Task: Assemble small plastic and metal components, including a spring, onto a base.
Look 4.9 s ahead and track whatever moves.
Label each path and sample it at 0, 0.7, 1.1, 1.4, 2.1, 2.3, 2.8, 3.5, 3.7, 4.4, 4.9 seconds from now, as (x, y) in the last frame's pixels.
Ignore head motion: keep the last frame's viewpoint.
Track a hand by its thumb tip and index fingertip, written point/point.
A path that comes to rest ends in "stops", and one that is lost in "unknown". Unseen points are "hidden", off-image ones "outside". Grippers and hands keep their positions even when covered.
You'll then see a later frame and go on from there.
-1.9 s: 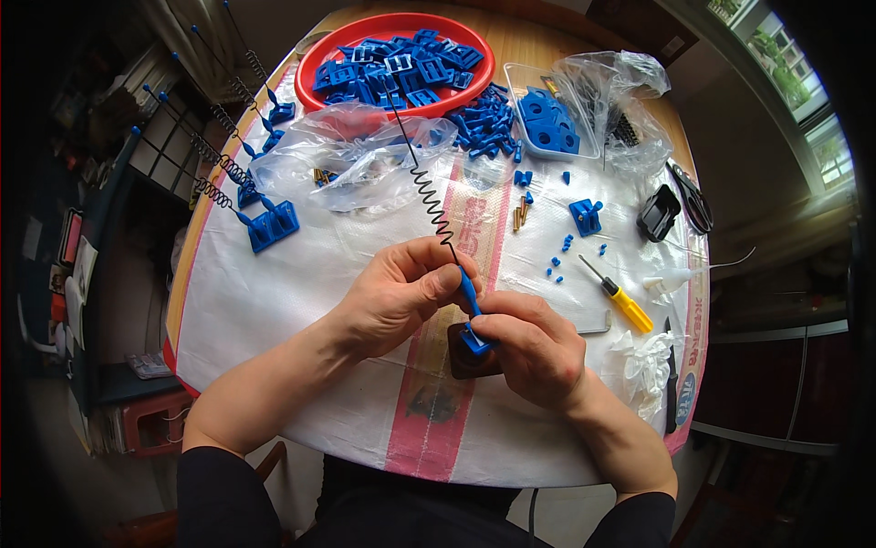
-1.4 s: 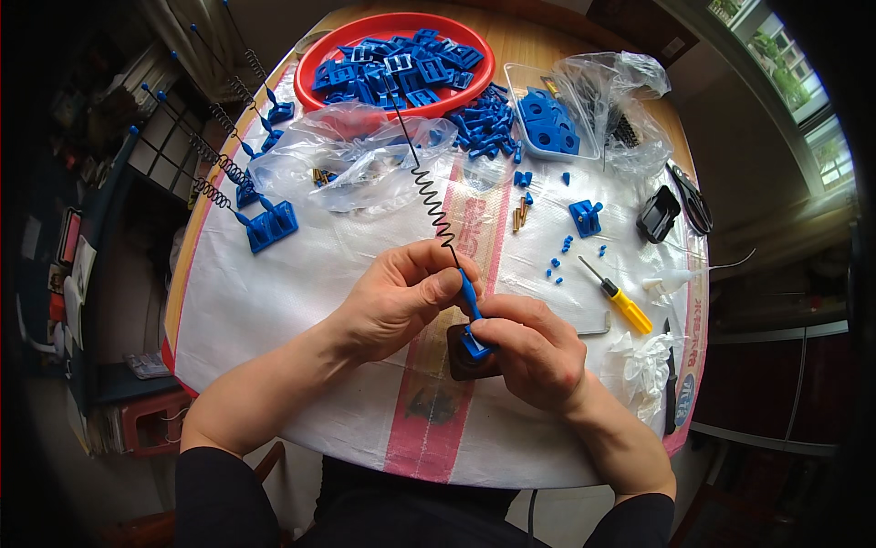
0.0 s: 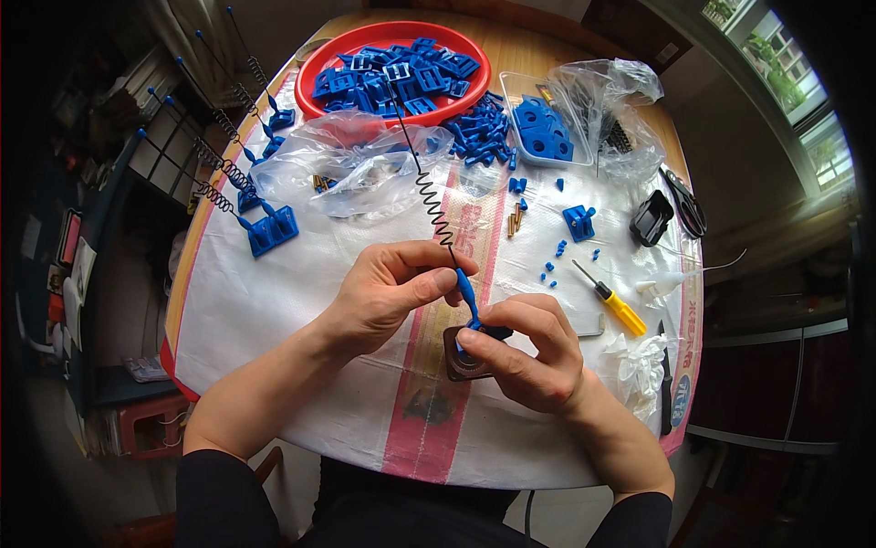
left hand: (451, 277)/(470, 267) (452, 285)/(470, 269) (452, 282)/(470, 270) (450, 275)/(463, 271) (450, 275)/(451, 275) (444, 267)/(452, 269) (452, 274)/(462, 272) (450, 271)/(466, 270) (452, 272)/(469, 268) (461, 296)/(478, 276) (457, 284)/(481, 276)
right hand: (487, 350)/(468, 334) (489, 350)/(465, 334) (484, 351)/(466, 334) (473, 351)/(469, 325) (482, 340)/(475, 315) (483, 338)/(480, 314) (482, 343)/(473, 317) (483, 343)/(479, 317) (483, 345)/(473, 328) stops

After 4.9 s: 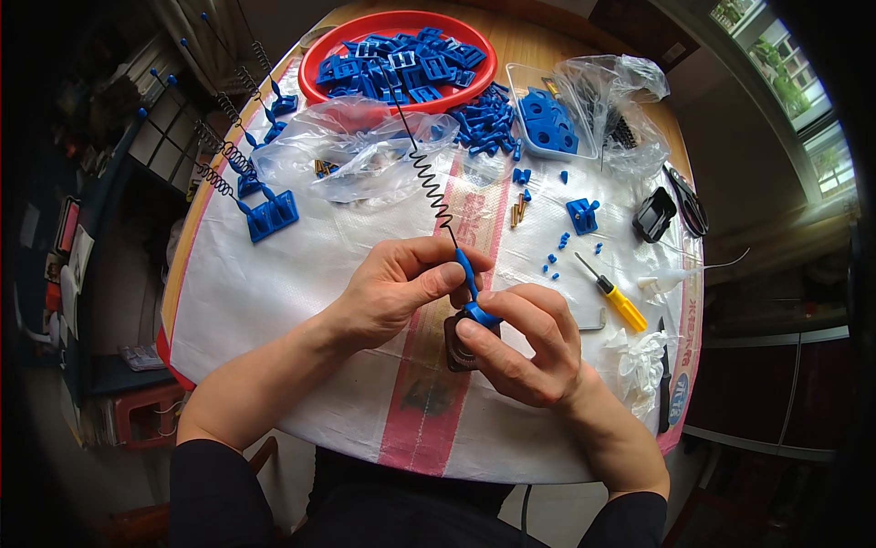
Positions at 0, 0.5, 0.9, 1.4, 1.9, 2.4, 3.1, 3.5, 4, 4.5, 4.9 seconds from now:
spring antenna with blue plastic stem and base: (464, 264) (469, 264) (473, 264) (468, 272) (491, 293) (491, 295) (495, 295) (498, 293) (493, 289) (477, 252) (474, 253)
left hand: (460, 272)/(484, 265) (462, 275)/(485, 254) (470, 289)/(492, 283) (468, 299)/(476, 300) (472, 310)/(476, 295) (472, 303)/(472, 287) (467, 296)/(474, 285) (475, 307)/(477, 293) (474, 294)/(485, 306) (462, 270)/(461, 270) (462, 265)/(469, 275)
right hand: (484, 339)/(472, 320) (483, 339)/(480, 319) (485, 341)/(478, 323) (507, 300)/(512, 281) (507, 303)/(508, 283) (501, 308)/(503, 289) (500, 306)/(501, 284) (507, 299)/(504, 278) (507, 288)/(501, 273) (493, 249)/(482, 241) (486, 249)/(475, 244)

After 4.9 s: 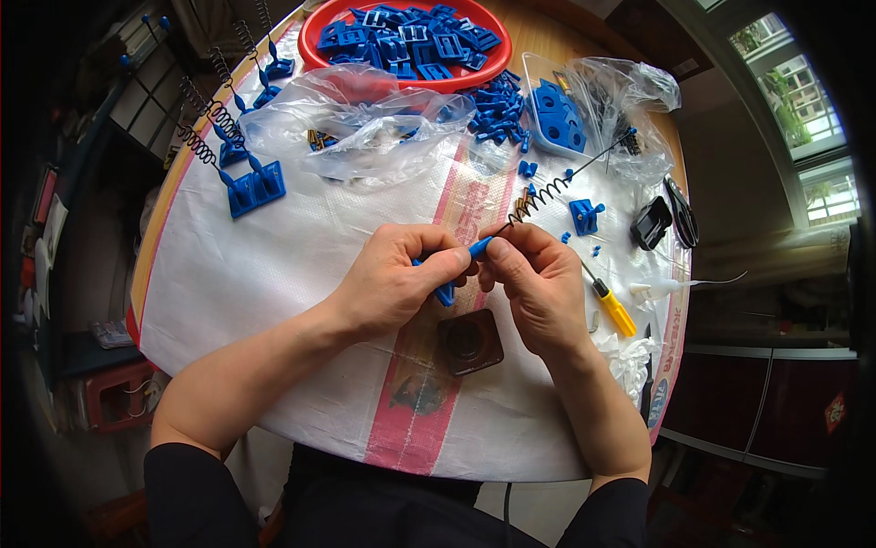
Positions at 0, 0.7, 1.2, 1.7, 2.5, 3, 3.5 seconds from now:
left hand: (467, 259)/(471, 269) (468, 261)/(461, 274) (467, 263)/(463, 276) (469, 263)/(465, 278) (471, 255)/(478, 259) (460, 237)/(480, 239) (463, 246)/(481, 252)
right hand: (493, 244)/(480, 237) (483, 254)/(474, 243) (482, 254)/(474, 250) (483, 256)/(475, 250) (488, 250)/(478, 237) (480, 258)/(486, 240) (486, 265)/(485, 247)

